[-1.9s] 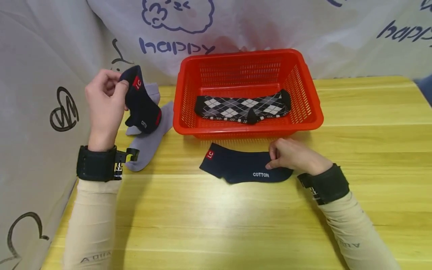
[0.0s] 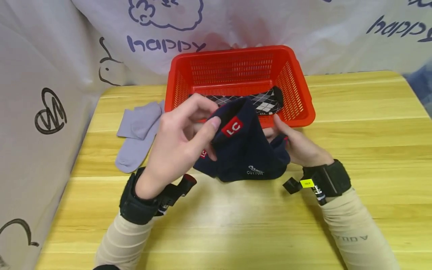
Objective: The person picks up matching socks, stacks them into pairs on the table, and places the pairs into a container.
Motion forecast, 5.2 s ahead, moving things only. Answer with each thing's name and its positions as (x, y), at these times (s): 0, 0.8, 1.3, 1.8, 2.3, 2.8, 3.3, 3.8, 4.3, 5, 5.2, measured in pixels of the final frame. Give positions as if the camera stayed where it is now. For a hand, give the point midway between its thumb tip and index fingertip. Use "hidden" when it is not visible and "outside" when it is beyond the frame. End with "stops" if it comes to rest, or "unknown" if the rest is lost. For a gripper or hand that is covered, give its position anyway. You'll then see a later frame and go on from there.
navy sock with red toe stripe: (248, 146) (242, 154) (241, 177) (240, 173) (241, 167) stops
left hand: (218, 120) (227, 117) (227, 164) (228, 158) (224, 155) (223, 155) (221, 155) (218, 156) (213, 152) (217, 154) (226, 160)
right hand: (259, 132) (244, 153) (235, 167) (240, 165) (252, 165) (260, 163) (261, 158) (268, 155) (268, 155) (269, 153) (271, 153)

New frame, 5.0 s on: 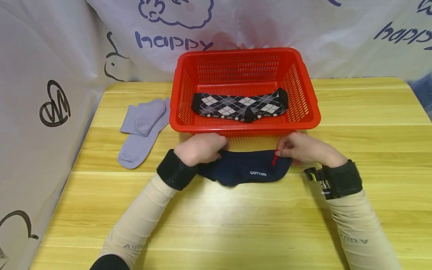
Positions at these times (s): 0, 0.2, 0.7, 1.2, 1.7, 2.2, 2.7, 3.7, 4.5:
left hand: (221, 153) (230, 159) (234, 175) (231, 175) (228, 177) (229, 176) (225, 177) (238, 167) (231, 169)
right hand: (273, 155) (275, 154) (258, 165) (262, 171) (263, 167) (247, 176) (259, 176) (256, 163) (266, 162)

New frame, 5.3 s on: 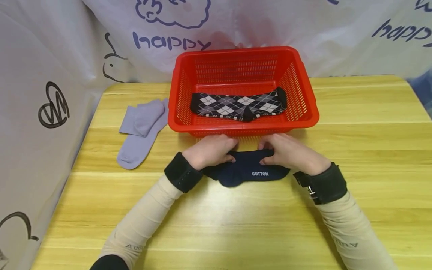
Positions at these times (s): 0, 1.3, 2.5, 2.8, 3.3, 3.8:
navy sock with red toe stripe: (246, 167) (246, 171) (248, 172) (250, 171) (238, 144) (236, 96)
navy cotton sock: hidden hidden (246, 178) (248, 177) (237, 150) (235, 102)
left hand: (232, 156) (232, 162) (232, 159) (229, 157) (203, 127) (199, 84)
right hand: (258, 156) (257, 162) (254, 164) (265, 165) (269, 144) (267, 86)

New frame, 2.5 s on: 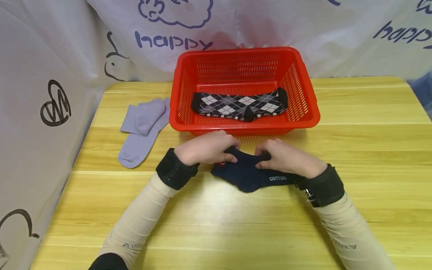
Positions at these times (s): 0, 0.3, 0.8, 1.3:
navy sock with red toe stripe: (249, 172) (250, 170) (239, 143) (238, 96)
navy cotton sock: (247, 178) (248, 176) (238, 149) (236, 102)
left hand: (232, 158) (230, 157) (205, 127) (201, 84)
right hand: (254, 163) (265, 165) (270, 144) (268, 86)

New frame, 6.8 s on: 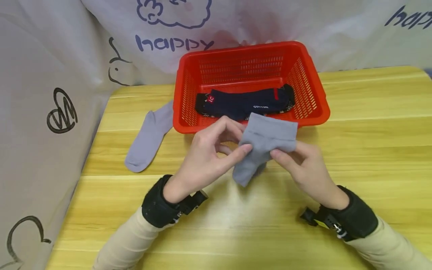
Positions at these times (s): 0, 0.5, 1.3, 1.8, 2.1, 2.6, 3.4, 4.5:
light gray sock: (263, 144) (263, 198) (260, 172) (254, 167) (253, 167) (254, 168) (247, 169) (247, 169)
left hand: (242, 140) (255, 172) (218, 158) (216, 154) (213, 150) (229, 175) (203, 128) (158, 121)
right hand: (263, 151) (254, 183) (280, 165) (282, 158) (285, 155) (272, 172) stops

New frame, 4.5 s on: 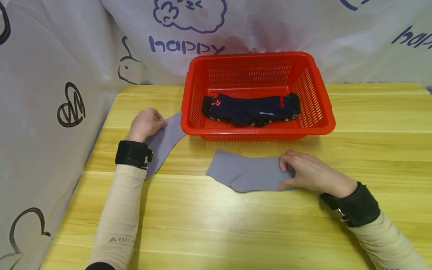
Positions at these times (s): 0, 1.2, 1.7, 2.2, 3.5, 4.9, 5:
light gray sock: (163, 141) (233, 156) (273, 174) (266, 210) (260, 176) stops
left hand: (165, 121) (208, 130) (247, 166) (259, 168) (227, 156) (229, 169) (235, 173)
right hand: (277, 179) (263, 163) (274, 159) (265, 185) (280, 164) (287, 159) (287, 158)

